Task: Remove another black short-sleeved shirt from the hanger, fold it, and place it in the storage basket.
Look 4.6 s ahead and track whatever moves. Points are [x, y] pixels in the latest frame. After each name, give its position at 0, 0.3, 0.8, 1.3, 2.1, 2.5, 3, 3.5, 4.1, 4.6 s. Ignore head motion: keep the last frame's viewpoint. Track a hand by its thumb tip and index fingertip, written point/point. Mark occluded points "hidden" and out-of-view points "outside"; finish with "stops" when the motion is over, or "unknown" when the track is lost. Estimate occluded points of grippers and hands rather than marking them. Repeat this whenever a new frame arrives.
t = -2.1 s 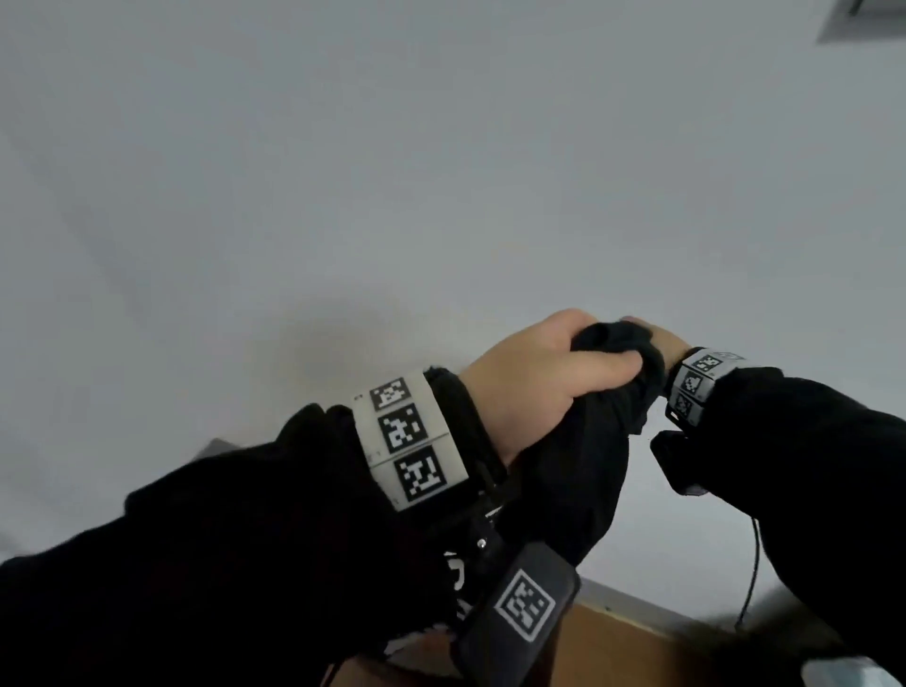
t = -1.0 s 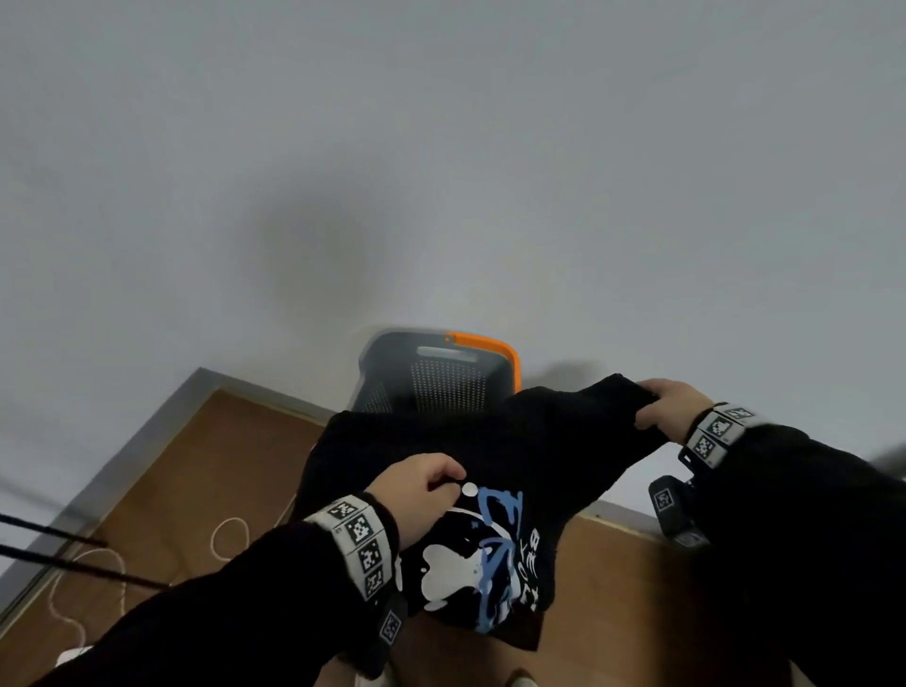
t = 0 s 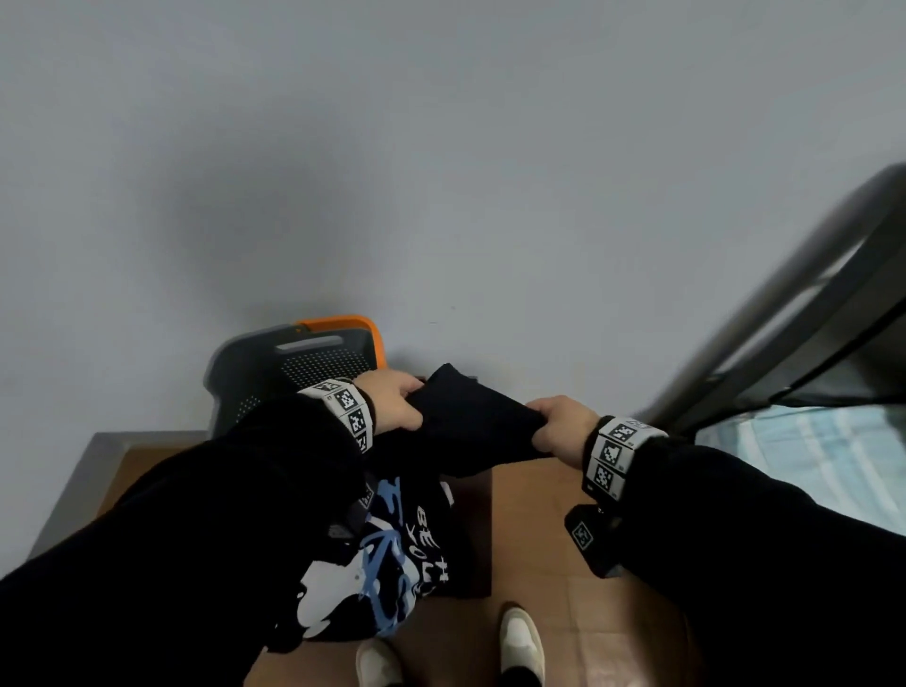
black T-shirt with white and blue print: [411, 489] [406, 493] [389, 531] [322, 530] [291, 535] [278, 540] [288, 538] [251, 554] [374, 494] [428, 462]
left hand: [420, 427]/[430, 406] [421, 442]/[430, 390] [402, 471]/[433, 465] [220, 479]/[227, 469] [179, 549]/[216, 558] [185, 551]/[208, 565] [198, 574]/[215, 576] [47, 595]/[18, 530] [362, 611]/[404, 626] [313, 484]/[321, 494]
right hand: [544, 443]/[516, 434] [539, 453]/[498, 445] [479, 543]/[460, 512] [400, 437]/[413, 445] [325, 378]/[376, 351] [315, 439]/[351, 402] [336, 440]/[368, 389] [328, 441]/[365, 402] [423, 466]/[427, 461] [510, 422]/[491, 411]

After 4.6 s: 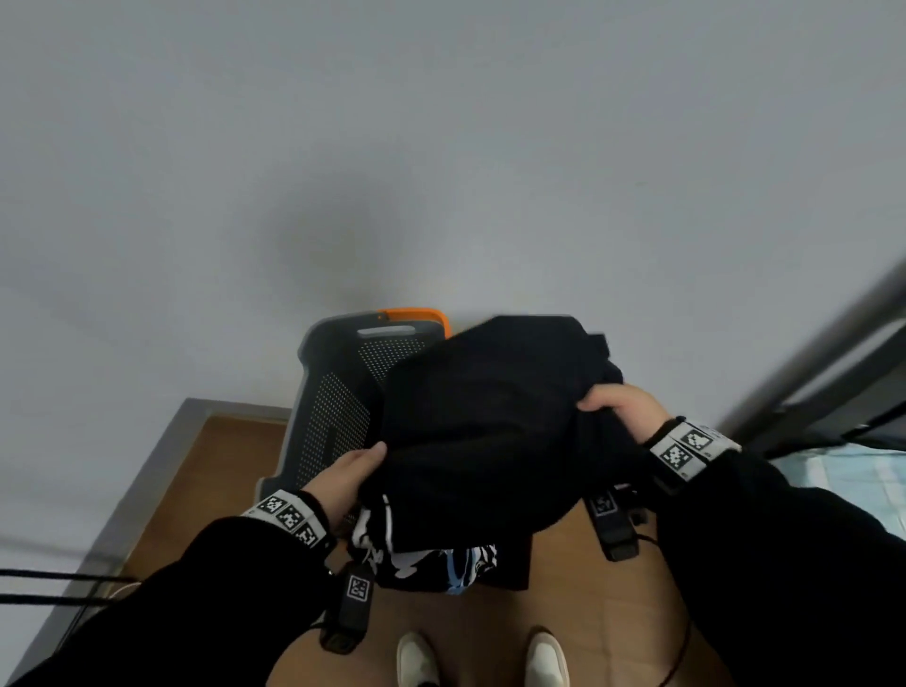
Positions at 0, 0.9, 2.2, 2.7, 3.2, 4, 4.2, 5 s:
black T-shirt with white and blue print: [488, 439] [472, 468] [382, 476] [390, 438] [363, 448] [346, 447] [340, 449] [313, 453]
left hand: [387, 445]/[390, 458] [453, 450]/[471, 394] [273, 456]/[280, 437] [270, 433]/[279, 401] [248, 460]/[265, 427] [242, 458]/[266, 416] [239, 451]/[257, 405] [294, 408]/[292, 422]
right hand: [569, 408]/[550, 399] [502, 450]/[505, 492] [512, 458]/[469, 436] [481, 407]/[479, 389] [459, 361]/[464, 377] [426, 399]/[453, 400] [421, 446]/[431, 435] [341, 420]/[324, 415]

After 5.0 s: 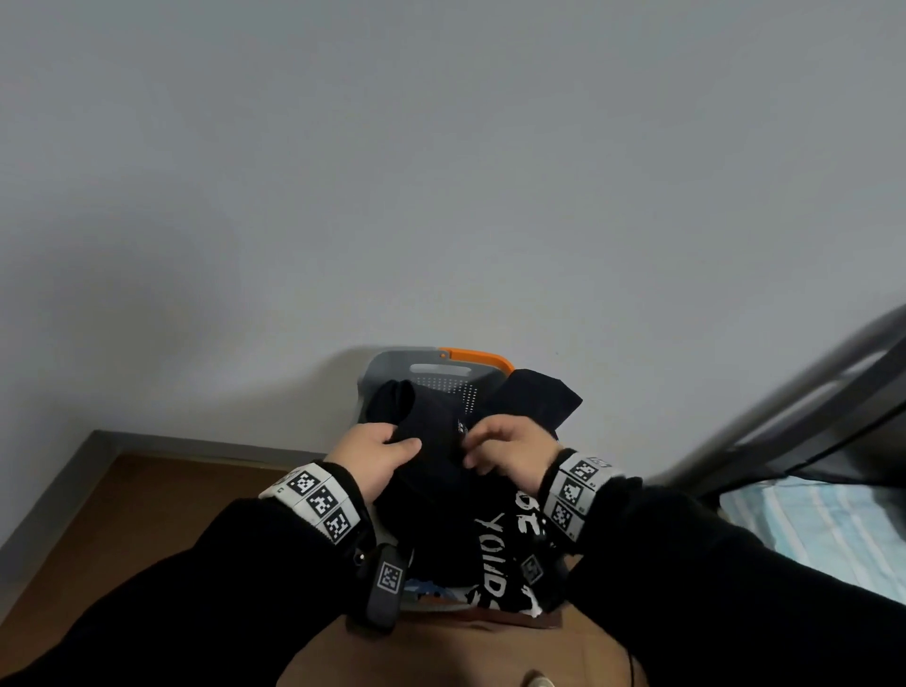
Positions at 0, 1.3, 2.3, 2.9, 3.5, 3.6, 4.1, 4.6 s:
black T-shirt with white and blue print: [450, 489] [446, 492] [438, 498] [449, 492] [483, 496] [487, 503] [474, 494] [466, 501]
left hand: [427, 441]/[422, 456] [363, 431]/[371, 438] [358, 430]/[367, 433] [392, 436]/[407, 426] [467, 460]/[493, 471] [475, 468]/[511, 471] [373, 459]/[374, 411] [399, 464]/[401, 485]
right hand: [477, 454]/[460, 448] [516, 496]/[497, 447] [474, 520]/[475, 488] [490, 520]/[470, 511] [493, 455]/[488, 423] [476, 469]/[481, 442] [575, 515]/[576, 517] [540, 479]/[521, 500]

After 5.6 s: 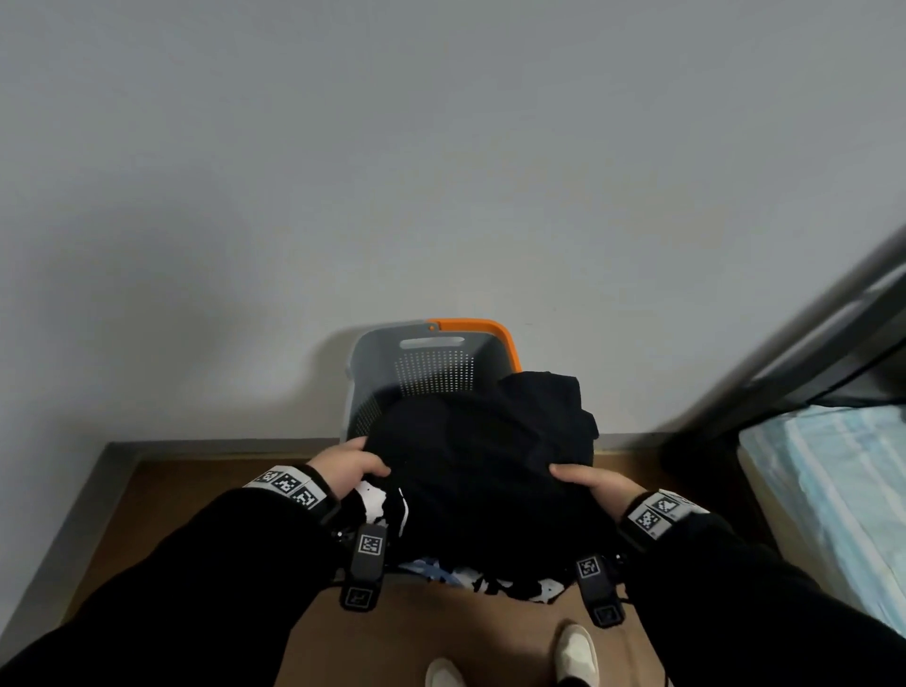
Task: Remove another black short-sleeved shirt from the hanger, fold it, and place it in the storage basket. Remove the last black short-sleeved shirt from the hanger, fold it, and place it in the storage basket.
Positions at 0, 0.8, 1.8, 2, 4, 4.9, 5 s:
black T-shirt with white and blue print: [478, 482] [404, 453] [375, 479] [379, 489] [443, 463] [419, 490] [419, 490]
left hand: [379, 478]/[392, 462] [420, 436]/[440, 369] [371, 450]/[343, 394] [347, 476]/[369, 461] [383, 450]/[380, 451] [269, 437]/[267, 428] [220, 456]/[221, 444]
right hand: [546, 476]/[534, 480] [404, 379]/[415, 367] [457, 495]/[389, 472] [471, 470]/[401, 407] [496, 472]/[486, 464] [304, 377]/[312, 385] [235, 399]/[245, 410]

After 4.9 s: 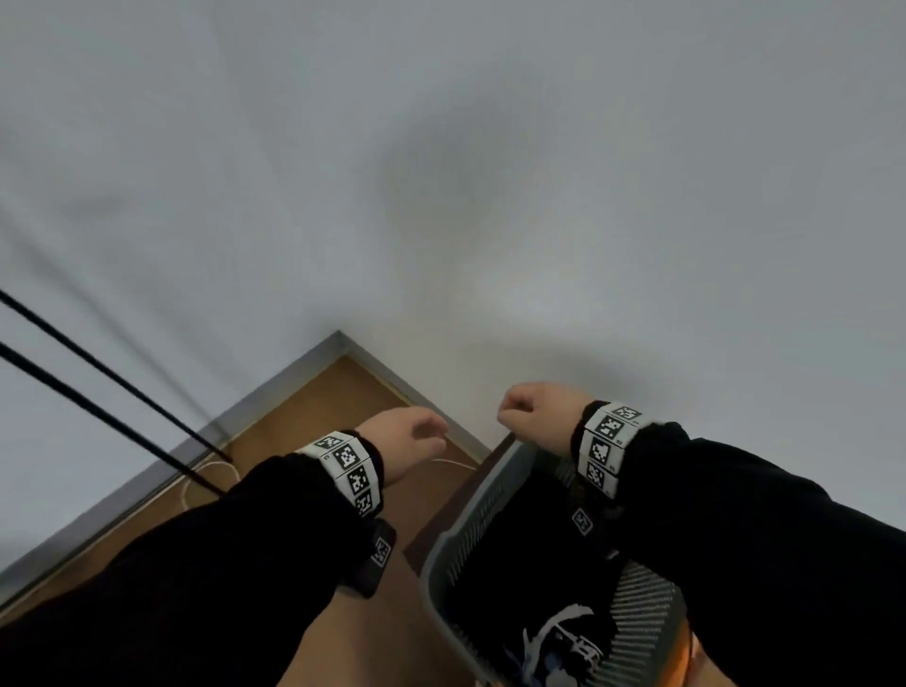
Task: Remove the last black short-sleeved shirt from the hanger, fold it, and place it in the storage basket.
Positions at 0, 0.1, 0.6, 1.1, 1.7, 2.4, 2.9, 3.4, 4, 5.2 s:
left hand: [447, 444]/[449, 431] [407, 437]/[412, 425] outside outside unknown
right hand: [504, 416]/[505, 425] [445, 402]/[446, 414] outside outside unknown

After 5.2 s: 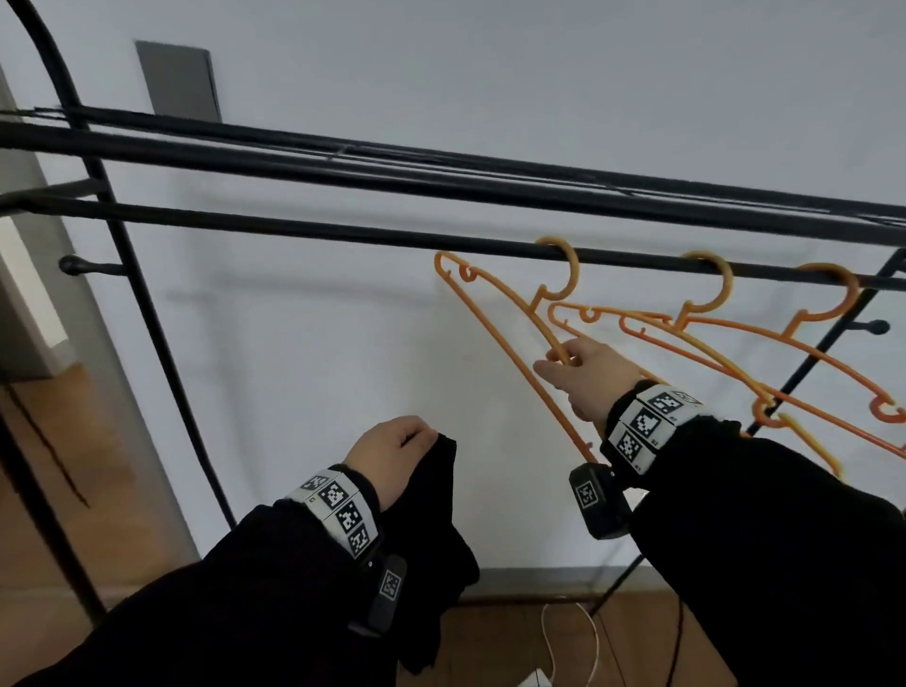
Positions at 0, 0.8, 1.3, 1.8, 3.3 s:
plain black short-sleeved shirt: [422, 552] outside outside outside outside
orange plastic hanger: [527, 333] [664, 413] [664, 413] hidden hidden
left hand: [431, 428]/[431, 449] outside outside outside outside
right hand: [534, 354]/[546, 360] outside outside outside outside

